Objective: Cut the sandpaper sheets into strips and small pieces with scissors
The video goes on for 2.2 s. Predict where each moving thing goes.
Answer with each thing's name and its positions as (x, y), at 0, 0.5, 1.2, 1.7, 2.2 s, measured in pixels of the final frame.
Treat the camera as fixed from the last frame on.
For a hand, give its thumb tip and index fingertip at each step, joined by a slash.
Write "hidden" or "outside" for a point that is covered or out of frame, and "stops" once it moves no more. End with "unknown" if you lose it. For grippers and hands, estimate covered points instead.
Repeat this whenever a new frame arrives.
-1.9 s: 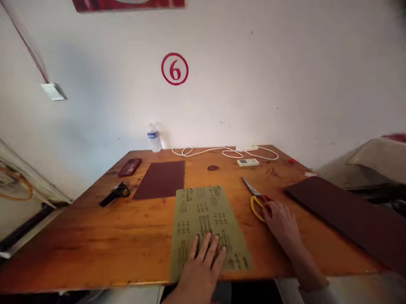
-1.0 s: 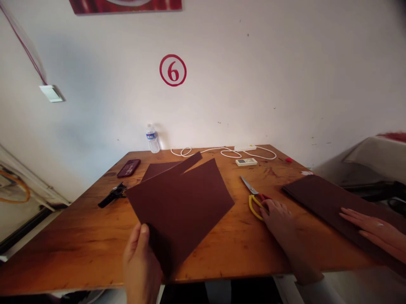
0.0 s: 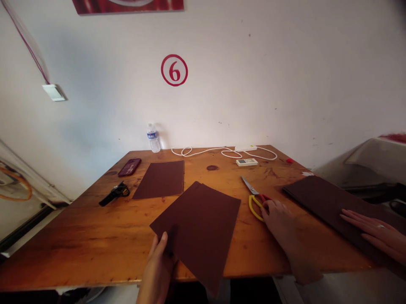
right hand: (265, 207)/(263, 208) (264, 207)/(263, 208) (265, 207)/(263, 208) (249, 221)/(246, 229) (249, 223)/(246, 229)

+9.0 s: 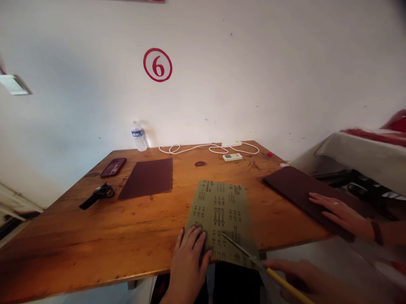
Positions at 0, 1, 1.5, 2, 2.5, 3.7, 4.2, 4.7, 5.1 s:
sandpaper sheet with green printed back: (221, 221) (220, 219) (207, 216) stops
scissors with yellow and red handles: hidden (247, 262) (245, 232) (252, 211) stops
left hand: (204, 248)/(207, 234) (203, 247)/(205, 233) (193, 241)/(192, 229) (193, 241)/(192, 228) (193, 241)/(192, 228) (193, 242)/(192, 228) (192, 242)/(192, 228) (192, 243)/(194, 234) (190, 242)/(194, 235)

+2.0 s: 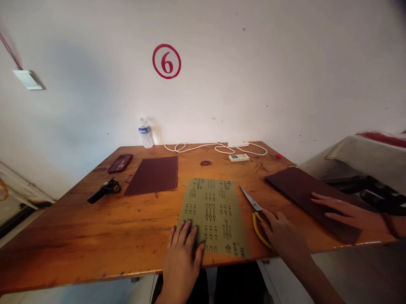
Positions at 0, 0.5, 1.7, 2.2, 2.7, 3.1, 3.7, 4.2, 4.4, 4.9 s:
right hand: (264, 220)/(261, 212) (262, 222)/(261, 214) (243, 246)/(235, 241) (242, 246)/(235, 241) (244, 241)/(234, 231) (244, 243)/(235, 234) (245, 243)/(235, 234) (252, 242)/(248, 226) (274, 240)/(280, 219) (267, 223)/(264, 220)

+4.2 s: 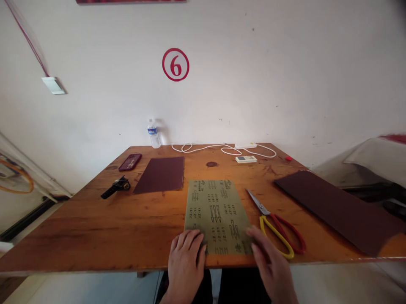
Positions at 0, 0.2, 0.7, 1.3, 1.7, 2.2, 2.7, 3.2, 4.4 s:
scissors with yellow and red handles: (270, 220) (270, 220) (269, 218) (239, 235) (215, 221) (214, 217) (218, 218) (234, 229) (231, 236)
right hand: (258, 246)/(255, 229) (282, 245)/(289, 224) (275, 228)/(272, 224) (250, 243)/(250, 247) (222, 227)/(213, 225) (218, 220)/(212, 219) (224, 221)/(215, 223) (239, 236)/(231, 234) (236, 234)/(224, 242)

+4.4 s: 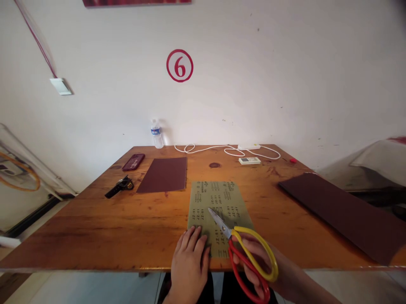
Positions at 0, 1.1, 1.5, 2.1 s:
scissors with yellow and red handles: (235, 239) (241, 250) (247, 242) (246, 241)
right hand: (240, 237)/(228, 245) (251, 248)/(244, 271) (256, 240)/(246, 261) (256, 238)/(245, 256)

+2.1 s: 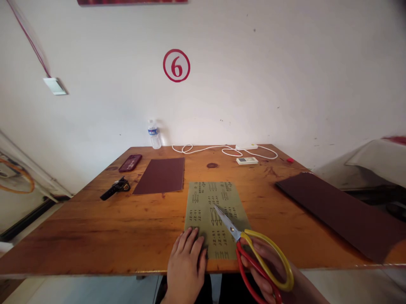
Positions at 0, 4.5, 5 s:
sandpaper sheet with green printed back: (216, 220) (199, 216) (198, 213)
scissors with yellow and red handles: (243, 242) (252, 284) (252, 286)
left hand: (200, 248)/(205, 238) (210, 235)/(192, 215) (205, 232)/(194, 213)
right hand: (252, 240)/(242, 258) (247, 290)/(238, 270) (248, 291)/(238, 269)

